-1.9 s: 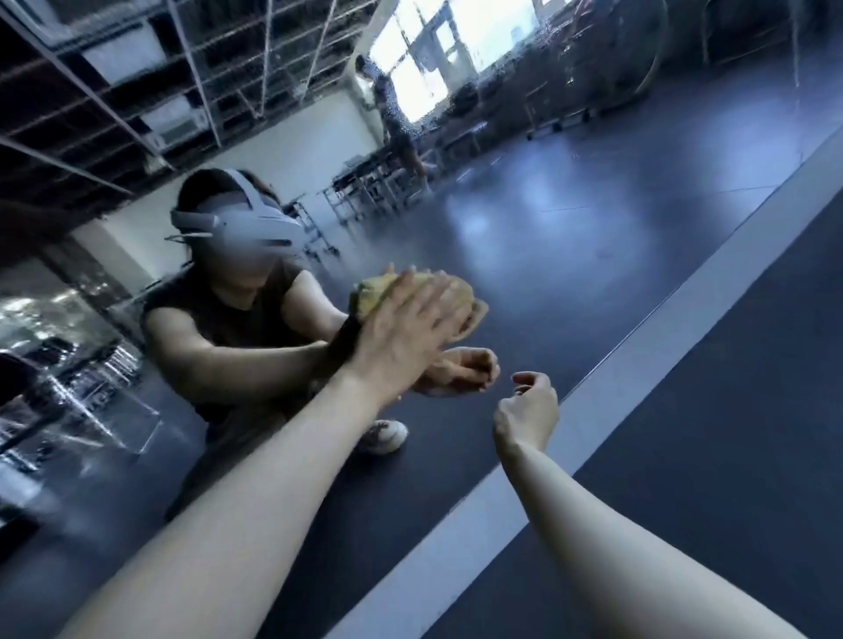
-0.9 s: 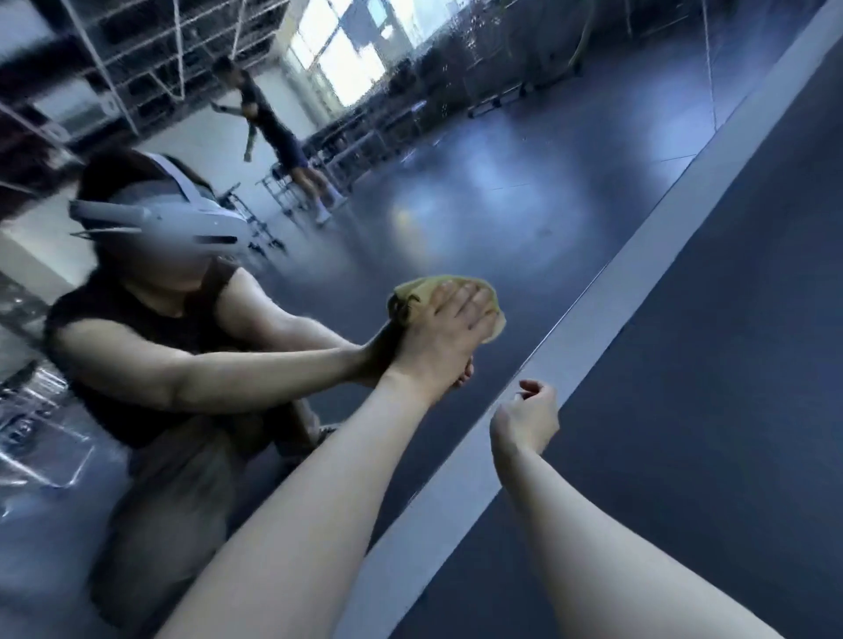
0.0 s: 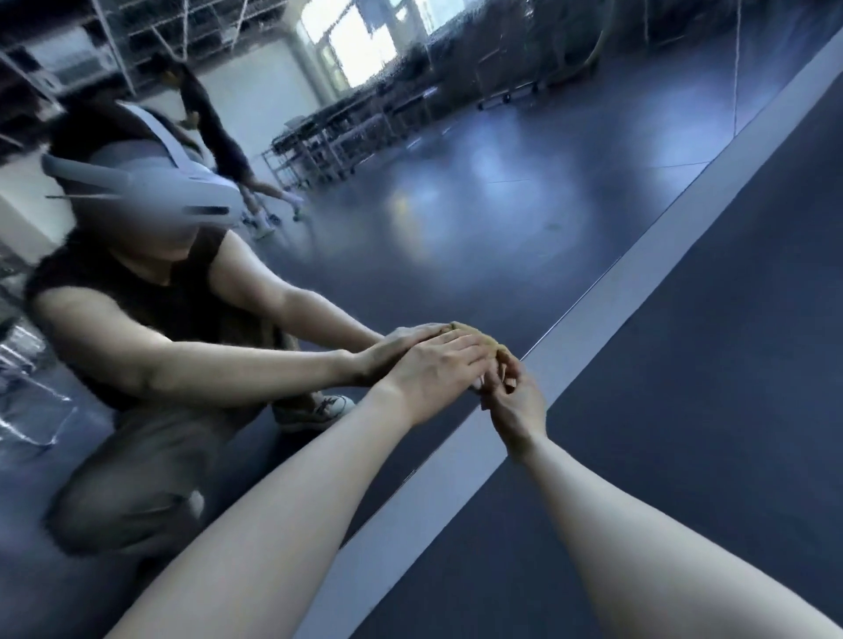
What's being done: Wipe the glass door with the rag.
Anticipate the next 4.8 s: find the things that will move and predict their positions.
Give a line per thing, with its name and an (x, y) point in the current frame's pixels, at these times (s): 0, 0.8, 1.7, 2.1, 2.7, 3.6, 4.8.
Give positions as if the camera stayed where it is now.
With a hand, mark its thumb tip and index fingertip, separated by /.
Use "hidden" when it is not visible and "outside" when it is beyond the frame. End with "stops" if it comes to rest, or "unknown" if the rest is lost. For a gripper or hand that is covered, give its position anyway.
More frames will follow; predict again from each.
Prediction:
yellow and white rag: (477, 345) (384, 415) (118, 602) outside (242, 610) outside outside
left hand: (470, 373)/(483, 371) (367, 468)/(388, 458) outside/(126, 618) outside outside outside outside
right hand: (485, 364)/(480, 348) (392, 441)/(389, 454) (156, 616)/(165, 617) unknown

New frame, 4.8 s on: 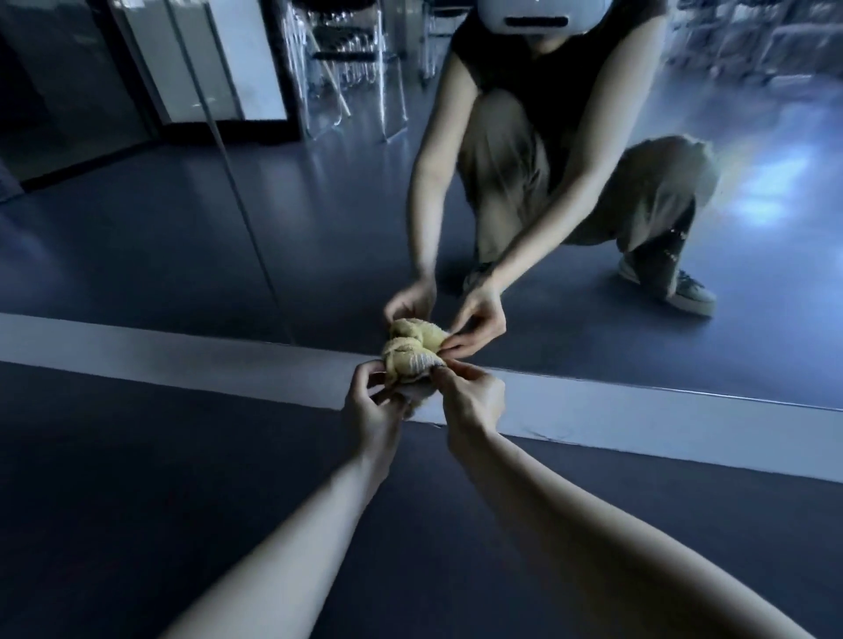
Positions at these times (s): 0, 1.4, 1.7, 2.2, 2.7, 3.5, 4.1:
yellow and white rag: (411, 365) outside outside outside outside hidden hidden
left hand: (418, 387)/(394, 369) outside outside outside outside unknown
right hand: (434, 364)/(434, 355) outside outside outside outside unknown

